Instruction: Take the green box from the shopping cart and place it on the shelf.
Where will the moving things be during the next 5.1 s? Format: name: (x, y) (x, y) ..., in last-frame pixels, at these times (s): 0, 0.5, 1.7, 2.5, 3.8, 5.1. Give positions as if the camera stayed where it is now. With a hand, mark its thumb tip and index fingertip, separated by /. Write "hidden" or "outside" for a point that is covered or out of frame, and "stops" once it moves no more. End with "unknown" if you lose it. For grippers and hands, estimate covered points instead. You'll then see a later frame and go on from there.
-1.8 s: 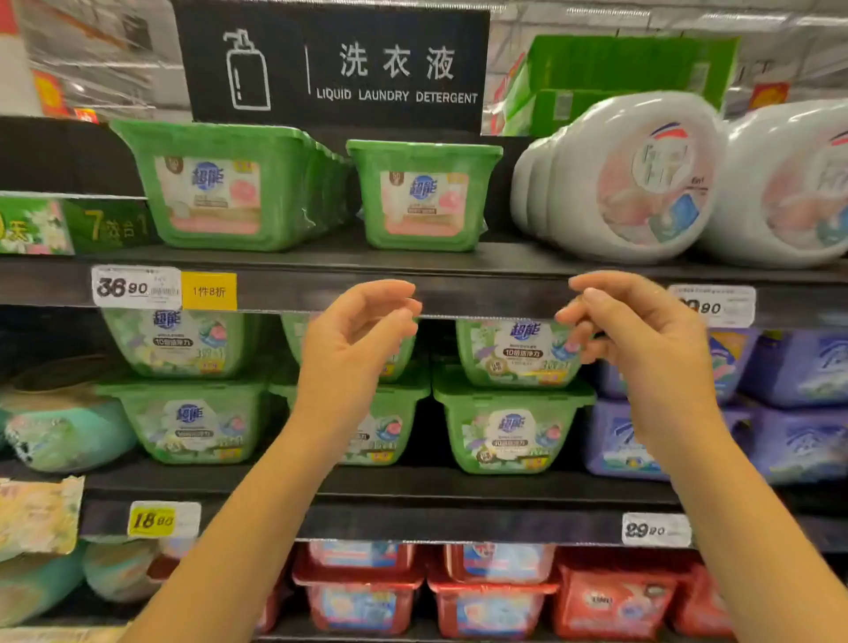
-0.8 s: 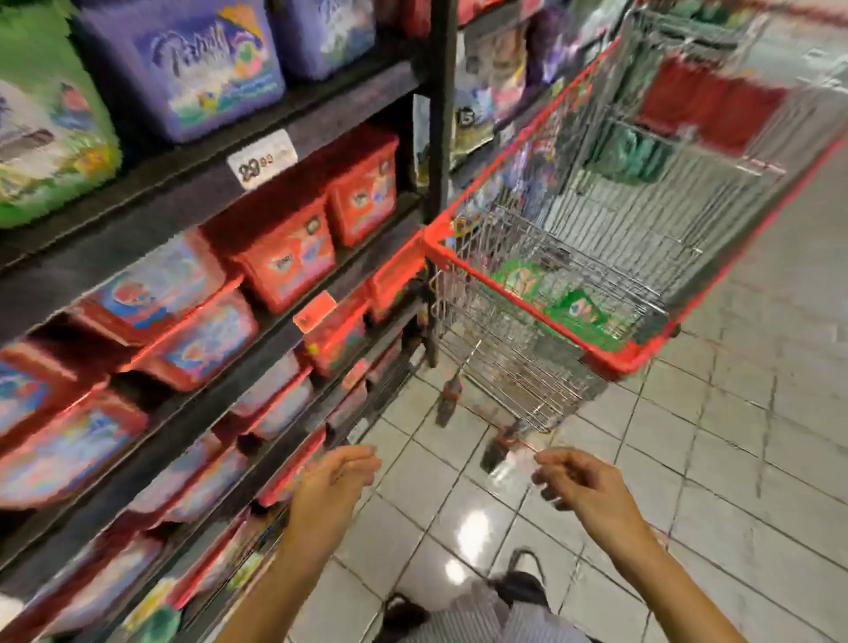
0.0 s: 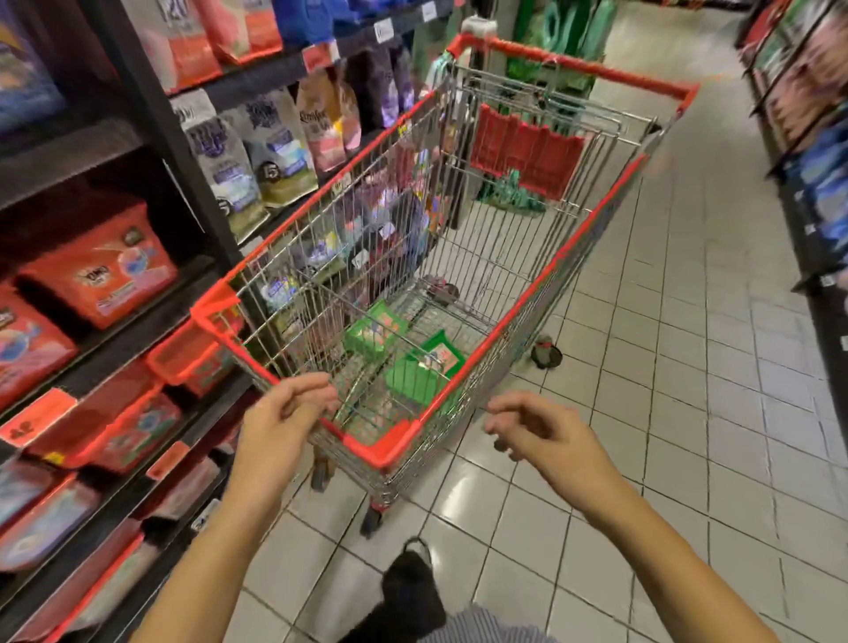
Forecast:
light green detergent box: (376, 331) (376, 331) (378, 336) (397, 320) (388, 217) outside
left hand: (321, 395)/(334, 379) (349, 200)/(355, 184) (370, 340)/(366, 350) (394, 317)/(388, 324) (388, 218)/(349, 226) outside
right hand: (494, 427)/(484, 413) (476, 199)/(465, 191) (388, 319)/(395, 317) (409, 309)/(417, 310) (424, 193)/(400, 192) outside

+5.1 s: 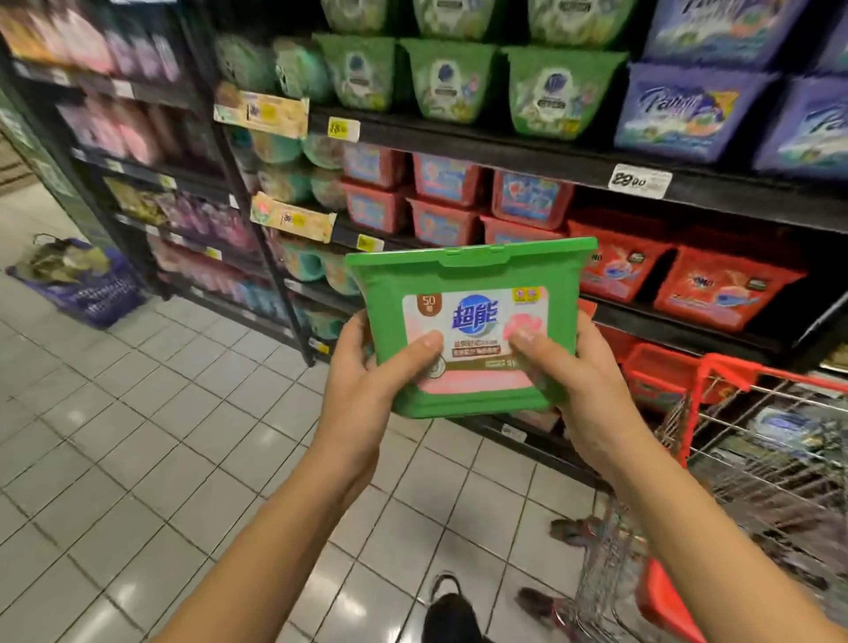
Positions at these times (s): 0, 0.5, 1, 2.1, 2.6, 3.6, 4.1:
light green detergent box: (473, 329) outside outside outside stops
left hand: (436, 333)/(409, 296) outside outside outside outside outside outside
right hand: (509, 326)/(517, 295) (500, 1)/outside outside outside outside outside outside

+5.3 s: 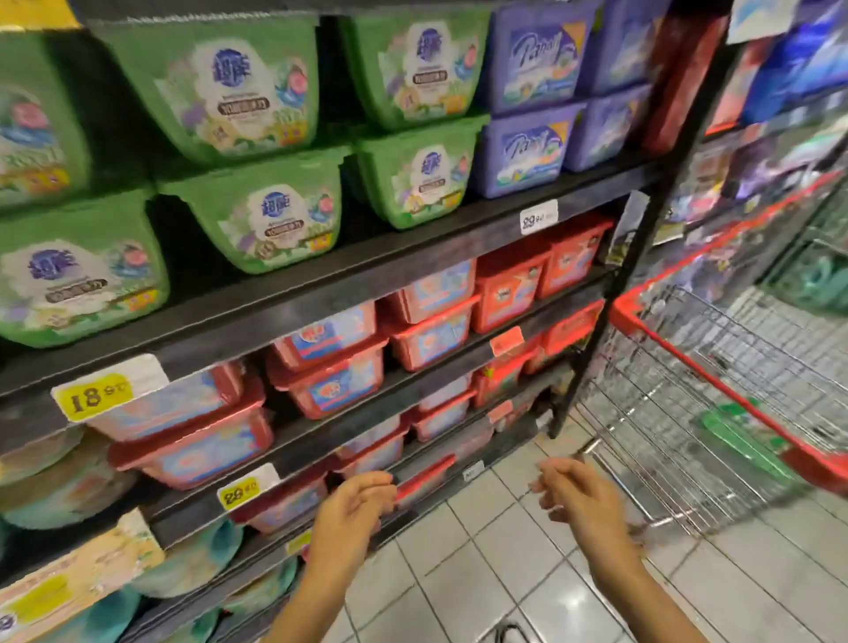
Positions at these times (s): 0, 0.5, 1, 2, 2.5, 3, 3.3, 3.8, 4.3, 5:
light green detergent box: (745, 443) (745, 443) (745, 443) (745, 443) (745, 443) (747, 446) (759, 428) outside outside outside
left hand: (387, 495)/(396, 488) (589, 581)/(602, 579) outside (844, 310)/(844, 304) (756, 411)/(730, 421) (738, 423)/(714, 447) (757, 419)/(730, 428) outside/(830, 333) outside/(840, 285) outside/(835, 279)
right hand: (542, 471)/(535, 476) outside outside outside (801, 402)/(795, 405) (765, 449)/(773, 455) (789, 425)/(770, 428) outside/(807, 320) outside outside

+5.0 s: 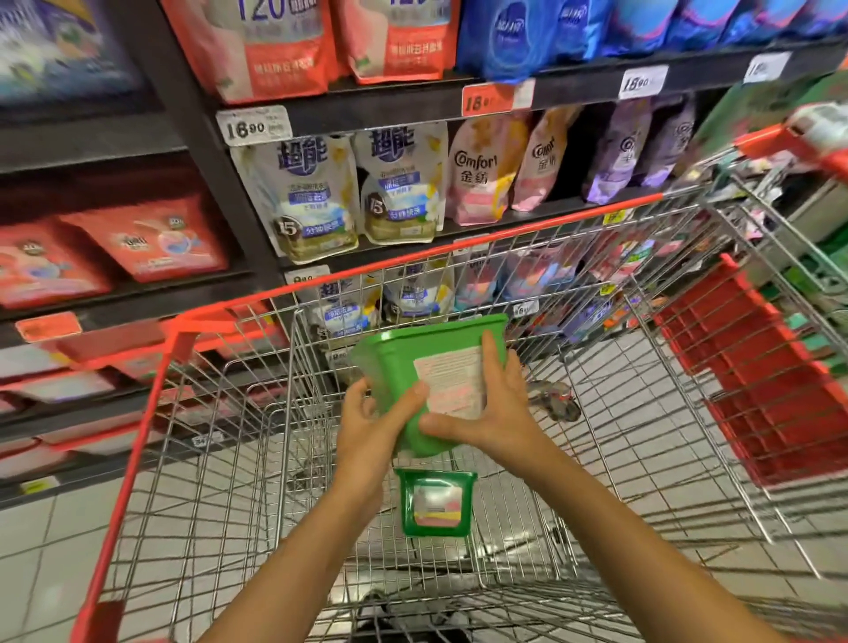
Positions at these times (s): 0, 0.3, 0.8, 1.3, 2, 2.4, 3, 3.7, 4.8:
light green detergent box: (435, 382) (438, 360) (456, 378) (429, 381) (271, 454) outside hidden hidden hidden
left hand: (418, 389)/(395, 373) (417, 374)/(406, 344) (394, 369)/(385, 333) (393, 393)/(344, 330) (200, 496)/(196, 426) outside unknown
right hand: (414, 421)/(477, 333) (455, 411)/(458, 341) (459, 416)/(480, 341) (483, 379)/(470, 352) (330, 422)/(327, 382) outside/(3, 595) unknown

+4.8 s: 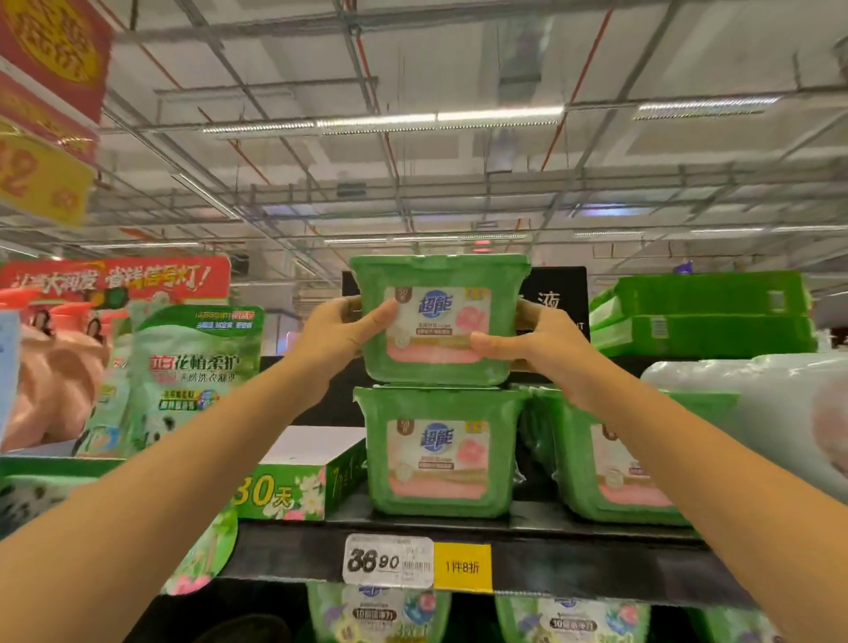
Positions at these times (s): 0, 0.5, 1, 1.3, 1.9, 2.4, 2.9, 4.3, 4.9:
light green detergent box: (439, 320) (439, 327) (439, 330) (439, 331) (425, 351) hidden hidden hidden hidden
left hand: (398, 305)/(395, 306) (399, 329)/(391, 322) (402, 366)/(395, 343) (392, 355)/(382, 348) (383, 548)/(401, 535) outside unknown
right hand: (470, 346)/(478, 316) (467, 350)/(477, 325) (462, 357)/(481, 322) (466, 348)/(491, 317) (602, 555)/(594, 552) outside unknown

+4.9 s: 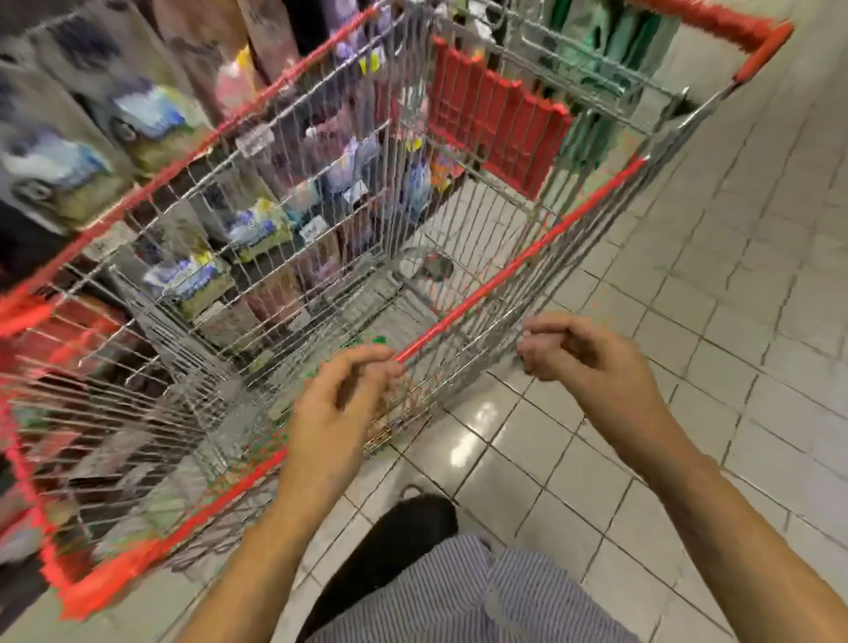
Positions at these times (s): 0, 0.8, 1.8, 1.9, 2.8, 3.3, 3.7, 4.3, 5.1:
dark green detergent box: (371, 350) (371, 350) (363, 371) (362, 367) (296, 253) (210, 279) (89, 459) outside hidden
left hand: (373, 355)/(389, 346) (289, 327)/(301, 334) (346, 380)/(337, 375) (343, 374)/(334, 376) (256, 254)/(259, 263) (166, 290)/(170, 305) (22, 554)/(42, 538) unknown
right hand: (521, 332)/(511, 319) (343, 291)/(348, 293) (370, 367)/(372, 361) (366, 358)/(374, 356) (294, 223)/(308, 238) (231, 233)/(215, 237) (101, 409)/(87, 411) outside unknown

